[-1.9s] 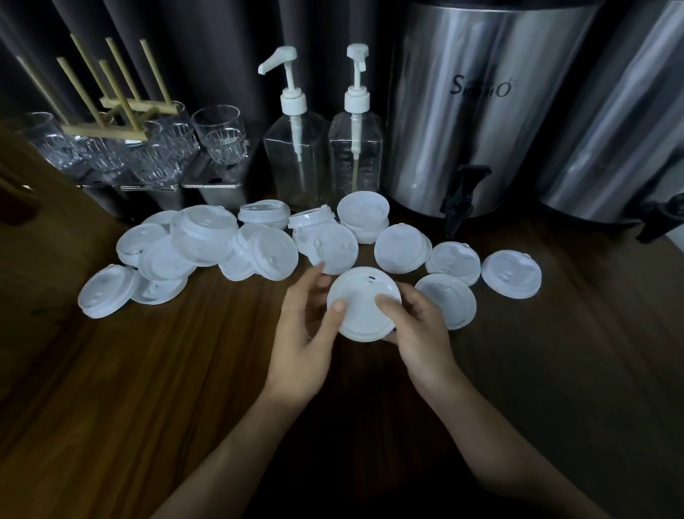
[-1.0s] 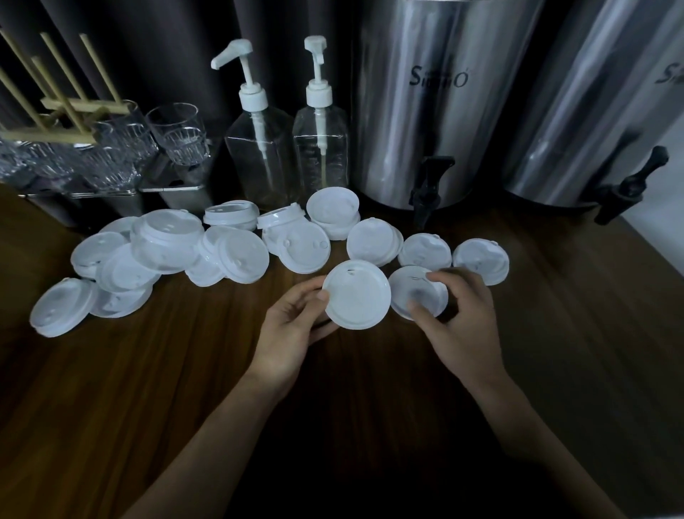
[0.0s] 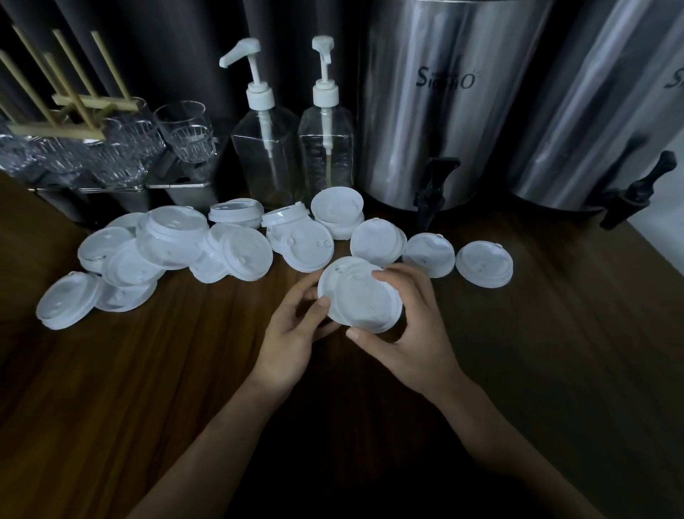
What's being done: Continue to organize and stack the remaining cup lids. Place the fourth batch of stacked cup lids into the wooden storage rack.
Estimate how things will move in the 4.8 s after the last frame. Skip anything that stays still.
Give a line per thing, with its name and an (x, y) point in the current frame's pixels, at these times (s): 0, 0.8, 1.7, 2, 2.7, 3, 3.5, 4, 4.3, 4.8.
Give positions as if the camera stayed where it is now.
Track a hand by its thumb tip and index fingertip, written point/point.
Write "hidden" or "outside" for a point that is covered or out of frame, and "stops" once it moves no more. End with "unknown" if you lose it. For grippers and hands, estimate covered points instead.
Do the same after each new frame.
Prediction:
stack of white cup lids: (342, 287) (355, 298) (352, 308) (306, 306) outside outside outside outside outside outside
left hand: (326, 297)/(329, 270) (331, 305)/(332, 272) (313, 305)/(323, 275) (265, 303)/(279, 277) outside outside outside outside outside outside
right hand: (352, 329)/(374, 279) (347, 332)/(371, 271) (372, 299)/(366, 284) (336, 297)/(326, 278) outside/(11, 264) outside outside outside outside outside

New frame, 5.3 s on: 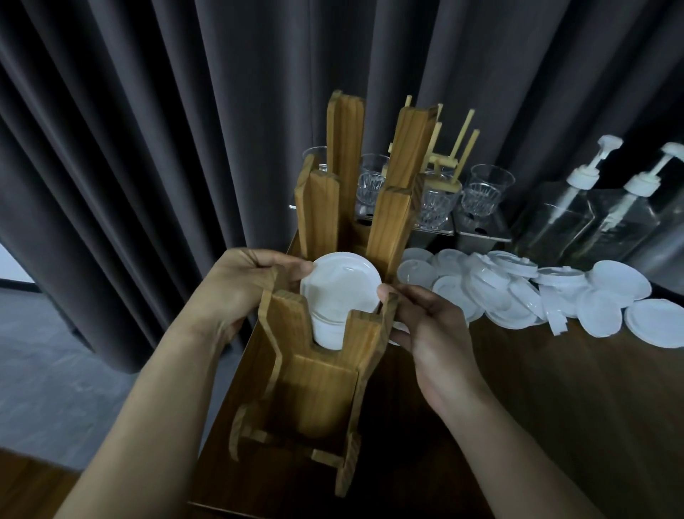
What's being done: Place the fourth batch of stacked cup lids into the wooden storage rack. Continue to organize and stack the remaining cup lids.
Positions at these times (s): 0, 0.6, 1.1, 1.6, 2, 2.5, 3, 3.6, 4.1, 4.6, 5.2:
white cup lid: outside outside outside outside outside outside outside outside (622, 359) (614, 362) (617, 359)
white cup lid: (655, 322) (655, 322) (655, 322) (655, 322) (655, 322) (655, 322) (655, 322) (655, 322) (655, 322) (653, 322) outside
left hand: (307, 271)/(310, 272) (298, 263)/(305, 271) (340, 206)/(353, 217) (578, 278)/(591, 263) (670, 337)/(671, 327) outside outside (681, 368)/(678, 350) (654, 355)/(651, 339) (634, 351)/(632, 337) (642, 352)/(641, 342)
right hand: (382, 291)/(376, 295) (391, 281)/(377, 285) (441, 249)/(430, 246) (613, 284)/(611, 269) outside outside outside outside outside (655, 353)/(665, 319) outside

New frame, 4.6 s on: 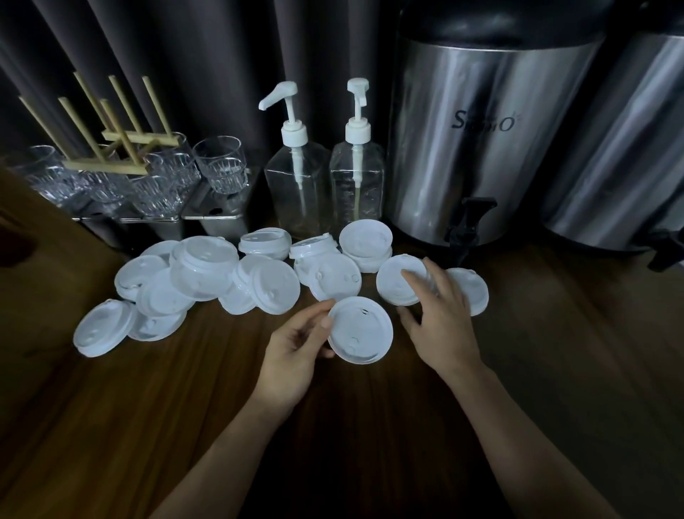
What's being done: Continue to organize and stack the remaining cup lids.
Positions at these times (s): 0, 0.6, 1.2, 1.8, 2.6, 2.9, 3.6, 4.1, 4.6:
white cup lid: (359, 330) (362, 327) (365, 323) (375, 336) (357, 321) (364, 324) (366, 322) (370, 334) (371, 336)
white cup lid: (402, 279) (405, 294) (409, 304) (383, 328) (356, 320) (363, 324) (366, 322) (370, 332) (371, 335)
left hand: (326, 320)/(333, 303) (333, 319)/(341, 307) (341, 323)/(343, 306) (347, 332)/(354, 305) (346, 327)/(339, 303) (343, 323)/(348, 302) (342, 332)/(346, 304) (338, 324)/(349, 309) (342, 329)/(347, 314)
right hand: (401, 313)/(407, 274) (427, 300)/(420, 292) (420, 306)/(434, 293) (392, 320)/(396, 291) (356, 363)/(379, 302) (355, 362)/(376, 288) (360, 362)/(382, 295) (357, 374)/(371, 296) (354, 381)/(369, 305)

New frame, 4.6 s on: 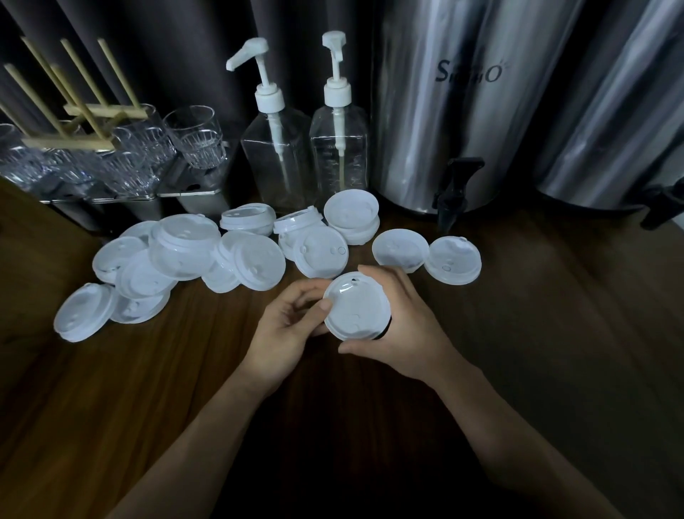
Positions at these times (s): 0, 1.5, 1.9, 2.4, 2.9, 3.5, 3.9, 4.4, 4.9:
white cup lid: (357, 307) (350, 297) (383, 296) (380, 292) (365, 277) (376, 294) (379, 290) (375, 296) (378, 299)
white cup lid: (453, 260) (453, 260) (456, 257) (463, 266) (388, 290) (376, 294) (379, 289) (376, 294) (379, 297)
left hand: (327, 301)/(333, 287) (319, 295)/(326, 273) (353, 294)/(360, 274) (350, 291)/(355, 274) (346, 291)/(346, 266) (342, 285)/(349, 275) (357, 301)/(350, 273) (361, 320)/(353, 273) (347, 292)/(356, 270)
right hand: (342, 352)/(353, 275) (412, 279)/(423, 258) (436, 286)/(451, 264) (435, 274)/(480, 240) (380, 318)/(411, 288) (368, 332)/(393, 256) (367, 326)/(395, 256) (372, 330)/(387, 257) (368, 334)/(387, 258)

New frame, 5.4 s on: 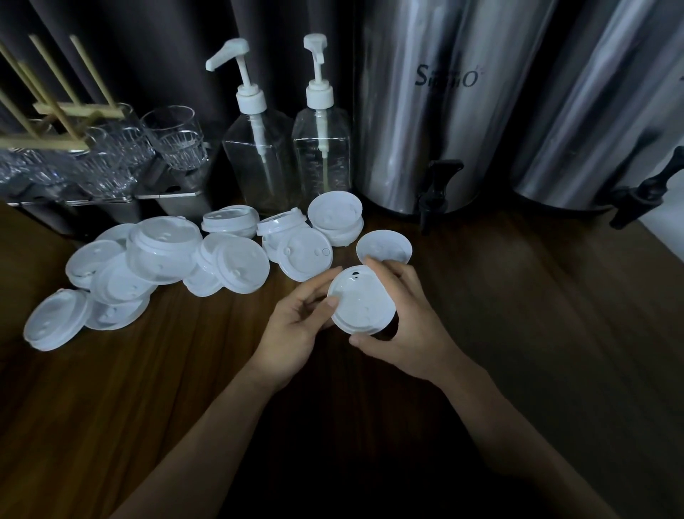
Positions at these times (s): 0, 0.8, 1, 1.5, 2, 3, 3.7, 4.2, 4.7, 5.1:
white cup lid: (361, 300) (351, 283) (349, 283) (342, 284) (351, 290) (344, 282) (363, 291) (358, 287) (357, 293) (355, 293)
white cup lid: (384, 247) (391, 259) (395, 254) (364, 263) (359, 271) (359, 280) (363, 288) (358, 287) (358, 292) (355, 293)
left hand: (333, 297)/(338, 270) (326, 290)/(327, 262) (325, 292)/(325, 262) (326, 290)/(322, 260) (329, 293)/(330, 261) (318, 287)/(321, 263) (333, 300)/(333, 264) (324, 290)/(330, 267) stops
right hand: (352, 335)/(368, 257) (403, 287)/(405, 279) (405, 282)/(406, 277) (378, 294)/(381, 289) (368, 319)/(360, 303) (371, 313)/(384, 270) (348, 330)/(375, 250) (348, 331)/(371, 256) stops

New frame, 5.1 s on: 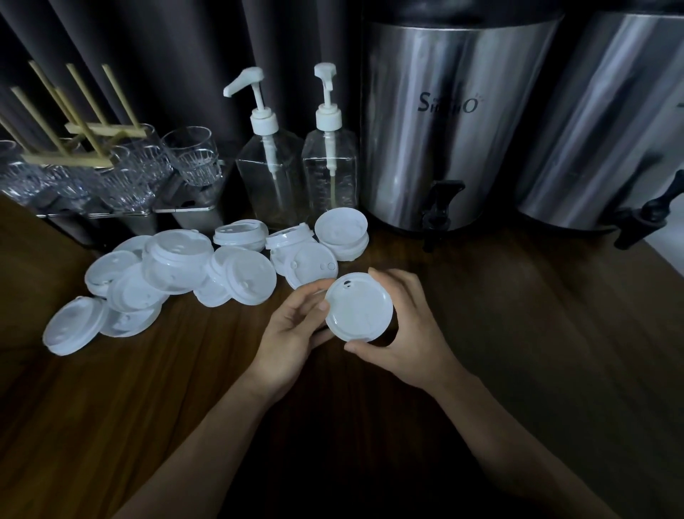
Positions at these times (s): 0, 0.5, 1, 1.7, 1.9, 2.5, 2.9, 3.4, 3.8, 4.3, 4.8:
white cup lid: (358, 307) (302, 311) (278, 312) (278, 312) (278, 312) (282, 316) (301, 317) (304, 313) (303, 312) (309, 320) (307, 315)
white cup lid: (311, 265) (311, 265) (311, 265) (306, 267) (312, 269) (333, 294) (302, 317) (305, 313) stops
left hand: (325, 301)/(334, 286) (268, 306)/(280, 289) (242, 311)/(252, 295) (243, 310)/(253, 293) (241, 311)/(252, 294) (249, 312)/(260, 294) (263, 306)/(278, 289) (274, 306)/(281, 289) (282, 316)/(281, 290) (275, 310)/(289, 292) (273, 315)/(287, 291)
right hand: (349, 347)/(371, 271) (323, 320)/(330, 269) (306, 310)/(316, 244) (321, 301)/(321, 273) (308, 296)/(326, 269) (314, 332)/(349, 263) (299, 357)/(310, 280) (302, 351)/(314, 264) (303, 353)/(313, 277) (313, 359)/(305, 279) (316, 352)/(312, 283)

